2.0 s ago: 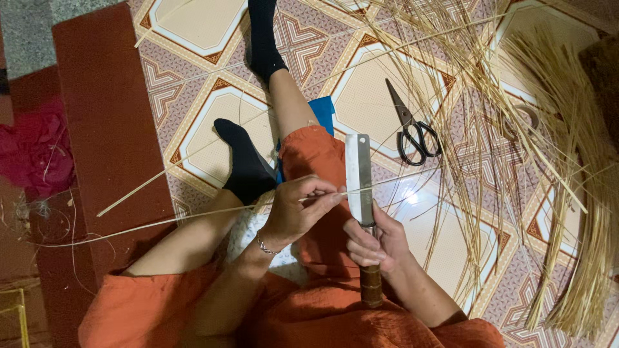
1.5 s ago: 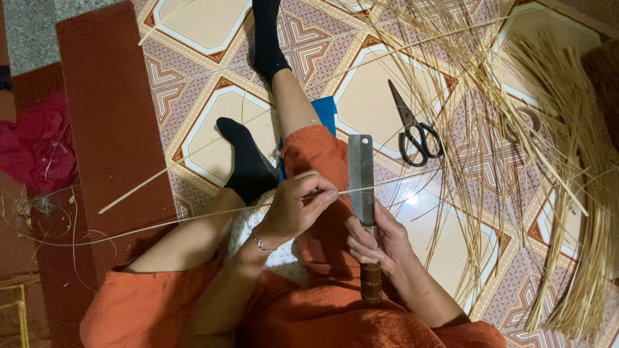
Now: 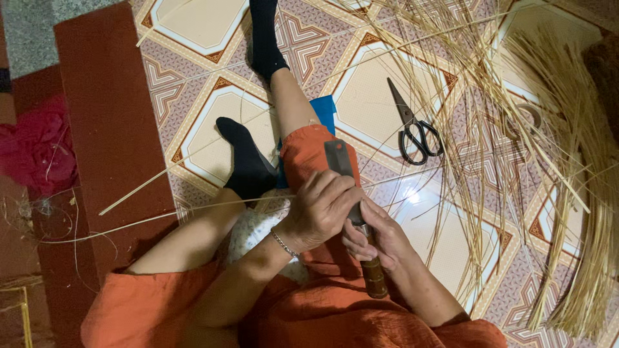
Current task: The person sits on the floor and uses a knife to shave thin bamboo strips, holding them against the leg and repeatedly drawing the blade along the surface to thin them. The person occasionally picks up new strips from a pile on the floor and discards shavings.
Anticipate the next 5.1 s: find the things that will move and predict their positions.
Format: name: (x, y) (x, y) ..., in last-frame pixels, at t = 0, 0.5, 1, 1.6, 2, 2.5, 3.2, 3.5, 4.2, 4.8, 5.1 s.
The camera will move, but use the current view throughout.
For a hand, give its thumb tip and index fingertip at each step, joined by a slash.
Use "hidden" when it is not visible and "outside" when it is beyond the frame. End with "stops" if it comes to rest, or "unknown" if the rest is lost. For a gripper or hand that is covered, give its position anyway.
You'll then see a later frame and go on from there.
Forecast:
wooden-handled knife: (355, 215) (357, 202) (374, 194) (423, 188) (345, 186) (366, 185) (350, 201) (375, 191) (363, 200) (365, 199) (348, 205)
long thin bamboo strip: (242, 201) (231, 203) (219, 194) (183, 189) (218, 188) (246, 191) (267, 195) (288, 183) (324, 183) (331, 181) (336, 186)
left hand: (358, 198)/(360, 190) (317, 175)/(320, 178) (240, 152)/(252, 151) (261, 138)/(266, 134) (334, 170)/(337, 164) (319, 173)/(319, 173) (332, 183)/(332, 184) (314, 180)/(315, 182) (321, 187)/(324, 183) (316, 183)/(318, 185) (324, 187)/(326, 188)
right hand: (366, 200)/(348, 205) (365, 188)/(347, 184) (383, 177)/(364, 183) (434, 181)/(395, 161) (356, 168)/(338, 185) (379, 170)/(357, 176) (360, 188)/(342, 189) (390, 180)/(357, 170) (377, 188)/(356, 189) (380, 190)/(345, 178) (360, 194)/(333, 196)

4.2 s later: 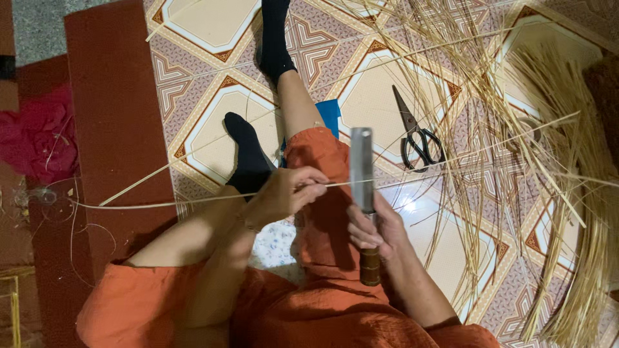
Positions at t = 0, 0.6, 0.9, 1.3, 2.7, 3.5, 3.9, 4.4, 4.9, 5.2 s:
wooden-handled knife: (365, 203) (367, 202) (350, 207) (372, 195) (365, 191) (361, 182) (337, 190) (362, 172) (330, 189) (350, 168)
long thin bamboo strip: (327, 185) (334, 184) (339, 188) (344, 176) (351, 168) (359, 158) (367, 152) (374, 141) (377, 142) (364, 136)
left hand: (324, 189)/(327, 185) (319, 185)/(321, 187) (327, 189)/(329, 189) (313, 184)/(316, 182) (307, 184)/(307, 177) (303, 180)/(302, 174) (313, 176)/(313, 181) (293, 172)/(294, 175) (309, 175)/(310, 175) (285, 170)/(284, 172)
right hand: (379, 192)/(358, 192) (382, 194)/(348, 181) (363, 196)/(336, 198) (385, 178)/(360, 186) (376, 174)/(354, 177) (370, 167)/(353, 171) (345, 173)/(324, 177) (375, 155)/(354, 158) (337, 173)/(322, 182) (356, 152)/(340, 160)

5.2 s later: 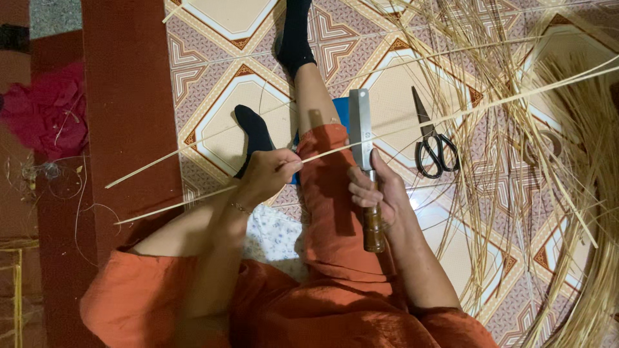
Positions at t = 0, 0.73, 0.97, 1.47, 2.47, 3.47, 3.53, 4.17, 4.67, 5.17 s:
wooden-handled knife: (366, 167) (359, 169) (340, 176) (362, 163) (353, 165) (326, 185) (326, 185) (310, 197) (301, 195) (306, 195)
long thin bamboo strip: (382, 135) (383, 135) (387, 134) (396, 126) (411, 108) (437, 114) (434, 112) (393, 93) (349, 69) (305, 83)
left hand: (298, 164)/(298, 166) (299, 165)/(299, 167) (307, 166)/(306, 168) (293, 164)/(293, 166) (294, 164)/(294, 168) (301, 168)/(298, 166) (299, 163)/(292, 154) (340, 144)/(332, 148) (311, 99)/(314, 91) (259, 126)/(261, 123)
right hand: (374, 152)/(356, 158) (366, 150)/(348, 162) (349, 159)/(332, 168) (372, 148)/(348, 148) (361, 148)/(344, 155) (329, 168)/(316, 177) (330, 170)/(315, 177) (309, 185)/(306, 200) (299, 193)/(293, 187) (301, 195)/(310, 170)

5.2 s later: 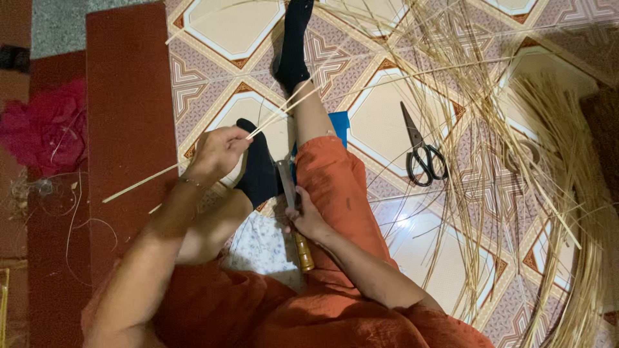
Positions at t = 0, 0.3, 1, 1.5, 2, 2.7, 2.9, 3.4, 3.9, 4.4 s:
long thin bamboo strip: (290, 102) (278, 107) (225, 71) (314, 44) hidden hidden hidden hidden hidden hidden
loose bunch of thin bamboo strips: (459, 150) (459, 150) (459, 150) (459, 150) (459, 150) (459, 150) (451, 142) (465, 128) (499, 130) (503, 158)
left hand: (247, 142)/(249, 139) (209, 143)/(217, 136) (204, 134)/(203, 127) (306, 123)/(301, 107) (305, 171)/(310, 164) (282, 175)/(288, 171) (278, 176)/(282, 171) (276, 172)/(279, 170) (270, 173)/(273, 171) (260, 172)/(263, 172)
right hand: (288, 209)/(296, 184) (293, 213)/(307, 183) (281, 224)/(304, 187) (318, 182)/(309, 158) (427, 176)/(422, 181) (424, 167)/(457, 153) (422, 135)/(471, 126) (451, 130)/(472, 112) (499, 122)/(493, 116) (489, 153)/(500, 139)

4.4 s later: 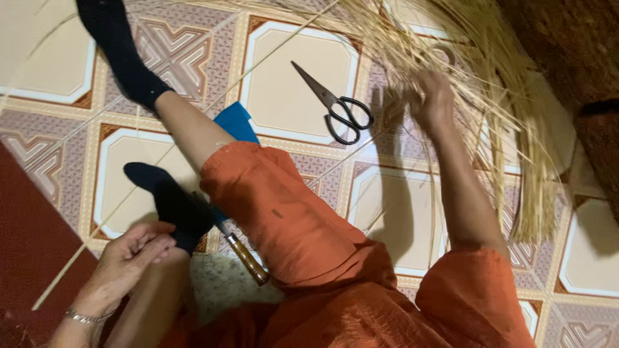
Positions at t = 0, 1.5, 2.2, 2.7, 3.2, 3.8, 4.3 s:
long thin bamboo strip: (221, 97) (212, 107) (109, 182) (107, 177) (35, 244) outside outside
loose bunch of thin bamboo strips: (426, 85) (390, 50) stops
left hand: (164, 241)/(171, 232) (168, 162)/(164, 154) (90, 180)/(89, 178) (166, 137)/(164, 131) (92, 198)/(89, 195) (133, 165)/(135, 159) (30, 188)/(32, 196)
right hand: (408, 91)/(413, 72) (292, 182)/(288, 177) (298, 181)/(295, 177) (293, 183)/(296, 174) (290, 183)/(294, 176) (290, 182)/(292, 172) (299, 154)/(297, 154)

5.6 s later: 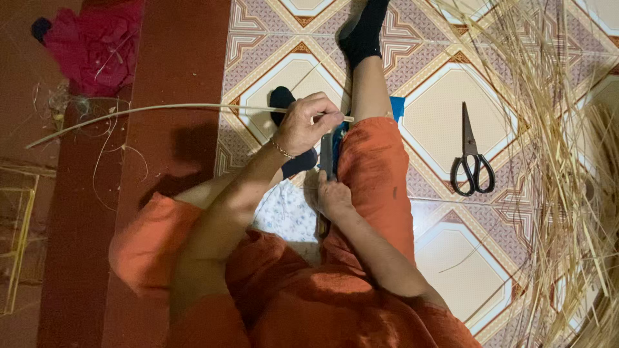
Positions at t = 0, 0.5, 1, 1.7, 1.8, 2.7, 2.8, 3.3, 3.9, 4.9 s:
wooden-handled knife: (325, 178) (372, 172) (440, 210) (455, 225) (455, 225) (455, 230) (454, 230) (451, 231) (476, 237) (479, 237)
long thin bamboo strip: (184, 105) (203, 101) (264, 120) (291, 127) (291, 127) (295, 126) (294, 127) (299, 124) (303, 138) (313, 154)
left hand: (340, 117)/(336, 119) (365, 133)/(365, 132) (427, 183)/(428, 182) (439, 197)/(436, 196) (438, 197)/(436, 197) (443, 202)/(440, 201) (442, 203)/(438, 203) (443, 208)/(439, 206) (430, 207)/(425, 205) (418, 210)/(413, 208)
right hand: (320, 194)/(325, 176) (381, 173)/(372, 156) (463, 210)/(437, 183) (477, 232)/(444, 197) (478, 233)/(444, 197) (476, 240)/(448, 205) (475, 240)/(447, 206) (472, 239)/(449, 209) (493, 243)/(454, 208) (504, 243)/(457, 205)

